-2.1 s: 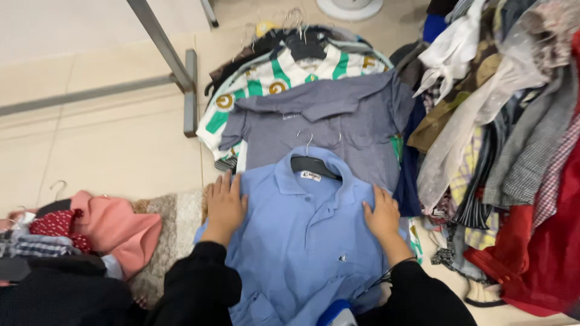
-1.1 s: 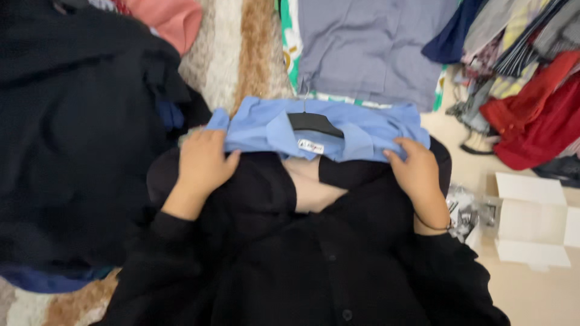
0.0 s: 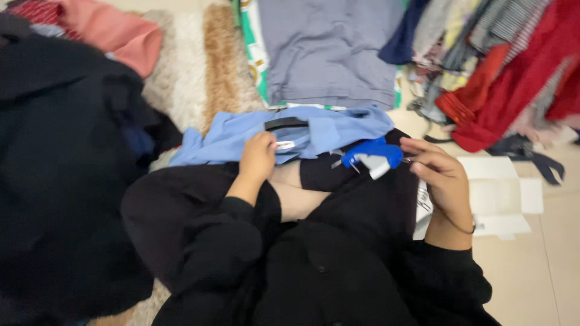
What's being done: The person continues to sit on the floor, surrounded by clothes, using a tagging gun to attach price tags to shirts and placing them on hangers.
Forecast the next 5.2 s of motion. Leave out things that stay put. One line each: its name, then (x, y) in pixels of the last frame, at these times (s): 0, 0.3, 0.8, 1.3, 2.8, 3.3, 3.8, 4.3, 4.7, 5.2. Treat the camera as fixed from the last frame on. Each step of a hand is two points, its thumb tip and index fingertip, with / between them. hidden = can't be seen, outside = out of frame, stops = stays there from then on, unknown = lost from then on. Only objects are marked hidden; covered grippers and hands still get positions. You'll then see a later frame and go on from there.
light blue polo shirt on hanger: (285, 131) (293, 132) (298, 123) (297, 123) (284, 129) (285, 127) (282, 127) (275, 131) stops
blue tagging gun: (372, 157) (397, 193) (393, 197) (393, 197) (393, 197) (393, 197) (393, 197) (395, 194) (317, 179) (310, 178)
striped price tag: hidden hidden hidden hidden (460, 183) (298, 173) (291, 164) stops
left hand: (276, 148)/(276, 148) (279, 154)/(280, 154) (273, 156)/(270, 157) (276, 157)/(274, 158) (274, 163)/(274, 163) (281, 159)/(283, 157) (283, 165)/(280, 155) stops
right hand: (412, 169)/(413, 174) (451, 203)/(450, 210) (403, 212)/(417, 220) (422, 224)/(423, 226) (486, 197)/(491, 199) (312, 186)/(315, 184) (318, 184)/(318, 180) (383, 208)/(411, 206) (301, 188)/(306, 184) (293, 187)/(300, 184)

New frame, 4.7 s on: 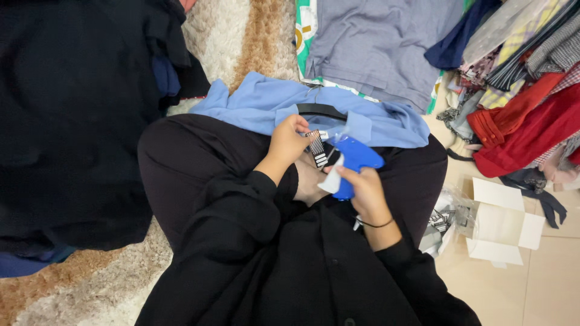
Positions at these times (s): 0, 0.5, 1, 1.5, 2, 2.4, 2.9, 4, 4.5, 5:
light blue polo shirt on hanger: (313, 107) (310, 105) (309, 104) (310, 104) (311, 102) (310, 102) (313, 101) (313, 102) (314, 102) (326, 109)
blue tagging gun: (350, 165) (339, 162) (338, 161) (334, 158) (332, 155) (330, 152) (327, 154) (383, 171) (425, 171) (445, 165)
striped price tag: (317, 149) (318, 149) (317, 148) (317, 146) (317, 143) (316, 143) hidden (313, 140) (312, 140) (305, 134)
left hand: (313, 144)/(308, 132) (313, 145)/(308, 132) (312, 143)/(307, 130) (311, 140)/(301, 133) (314, 141)/(303, 134) (313, 140)/(307, 137) (312, 137)/(305, 134) (308, 127)/(300, 123) (288, 122)/(278, 111) (281, 112)/(280, 101)
right hand: (332, 170)/(337, 167) (322, 167)/(327, 166) (321, 167)/(326, 164) (319, 160)/(324, 161) (318, 158)/(321, 157) (320, 153)/(317, 157) (321, 153)/(313, 153) (380, 167)/(375, 171) (440, 172)/(463, 177) (382, 130)/(386, 126)

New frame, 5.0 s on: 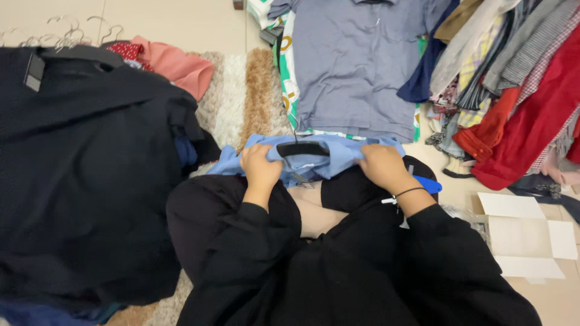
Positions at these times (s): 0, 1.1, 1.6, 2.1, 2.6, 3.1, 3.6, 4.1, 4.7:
light blue polo shirt on hanger: (313, 156) (325, 52) (243, 16) (109, 74) (112, 156) (112, 150) (82, 169) (108, 151) (108, 151)
blue tagging gun: (426, 185) (429, 158) (345, 65) (219, 106) (204, 90) (216, 110) (223, 112) (323, 155) (333, 149)
striped price tag: (302, 179) outside outside outside (56, 70) (87, 78) (105, 81) stops
left hand: (277, 165)/(275, 156) (303, 157)/(309, 156) (210, 118)/(230, 112) outside outside/(10, 308) (113, 170)/(71, 162) (142, 164)/(109, 164) (285, 141)/(275, 137) (302, 109)/(296, 109)
right hand: (364, 164)/(366, 161) outside outside outside (143, 35)/(160, 34) (163, 51)/(170, 42) (263, 114)/(279, 105) (344, 166)/(345, 169) (376, 131)/(370, 140)

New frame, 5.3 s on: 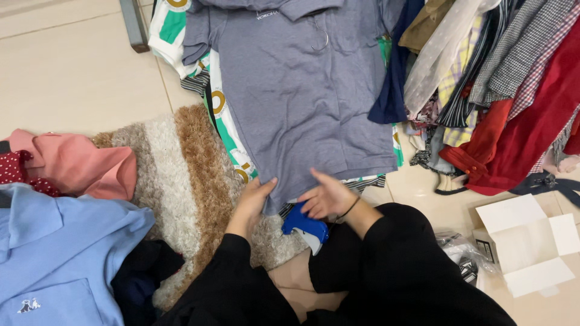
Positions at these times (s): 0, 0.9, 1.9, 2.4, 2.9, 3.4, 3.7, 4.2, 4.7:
grey-purple shirt on hanger: (299, 91) (294, 94) (312, 231) (314, 218) (311, 222) (309, 235) (316, 240) (322, 236) (297, 229)
blue tagging gun: (306, 226) (306, 226) (306, 226) (306, 226) (306, 226) (306, 226) (306, 226) (469, 307) outside
left hand: (278, 183)/(277, 179) (199, 189)/(199, 174) (239, 290)/(226, 273) (247, 233)/(242, 214) (253, 209)/(251, 210) (235, 251)/(233, 250) (254, 253)/(251, 231) (287, 252)/(290, 234) (278, 257)/(280, 233)
right hand: (314, 174)/(300, 207) (380, 145)/(382, 138) (414, 322)/(431, 320) (341, 215)/(341, 207) (340, 205)/(348, 195) (328, 229)/(327, 217) (333, 237)/(329, 213) (464, 308)/outside outside

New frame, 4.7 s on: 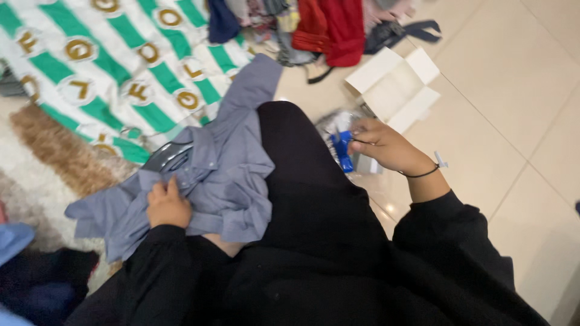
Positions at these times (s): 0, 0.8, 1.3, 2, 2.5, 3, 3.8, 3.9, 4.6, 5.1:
grey-purple shirt on hanger: (208, 181) (207, 180) (207, 181) (206, 185) (220, 180) (213, 195) (206, 193) (207, 193) (204, 198) (203, 203)
blue tagging gun: (343, 149) (305, 171) (305, 171) (325, 144) (322, 152) (182, 159) (194, 146) (207, 144) (221, 219) (221, 219)
striped price tag: hidden hidden hidden hidden (339, 139) (203, 141) (218, 129) (228, 123) (207, 161) (192, 188)
left hand: (184, 206)/(175, 185) (182, 209)/(173, 186) (182, 209)/(173, 186) (184, 211)/(174, 186) (179, 219)/(169, 200) (186, 205)/(184, 198) (180, 182)/(175, 182) (175, 188)/(174, 189) (179, 199)/(178, 196) (177, 193)/(180, 192)
right hand: (349, 150)/(348, 151) (345, 156)/(353, 150) (335, 153)/(346, 154) (330, 142)/(326, 152) (332, 160)/(317, 141) (189, 159)/(193, 153) (207, 144)/(212, 141) (221, 139)/(225, 136) (194, 158)/(196, 173) (198, 187)/(195, 178)

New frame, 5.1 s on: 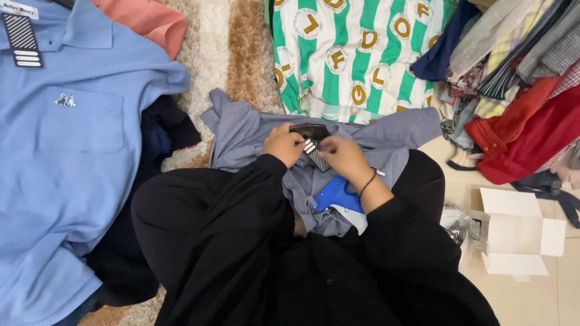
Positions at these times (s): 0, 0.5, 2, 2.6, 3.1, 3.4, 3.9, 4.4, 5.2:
blue tagging gun: (341, 201) (338, 198) (341, 174) (330, 165) (338, 175) (326, 170) (324, 170) (320, 168) (319, 166)
striped price tag: (316, 155) (315, 156) (316, 134) (308, 139) (310, 138) (306, 139) (302, 140) hidden hidden
left hand: (304, 148)/(303, 148) (304, 149)/(302, 148) (301, 139)/(298, 134) (314, 152)/(303, 148) (299, 145)/(301, 142) (301, 146)/(300, 145) (300, 145)/(300, 145) (301, 149)/(302, 147) (300, 153)/(305, 148)
right hand: (322, 159)/(324, 149) (341, 222)/(357, 200) (333, 167)/(339, 176) (328, 168)/(322, 157) (336, 180)/(328, 170) (319, 171)/(321, 165) (314, 168)/(317, 169) (307, 169)/(314, 164) (310, 164)/(311, 162)

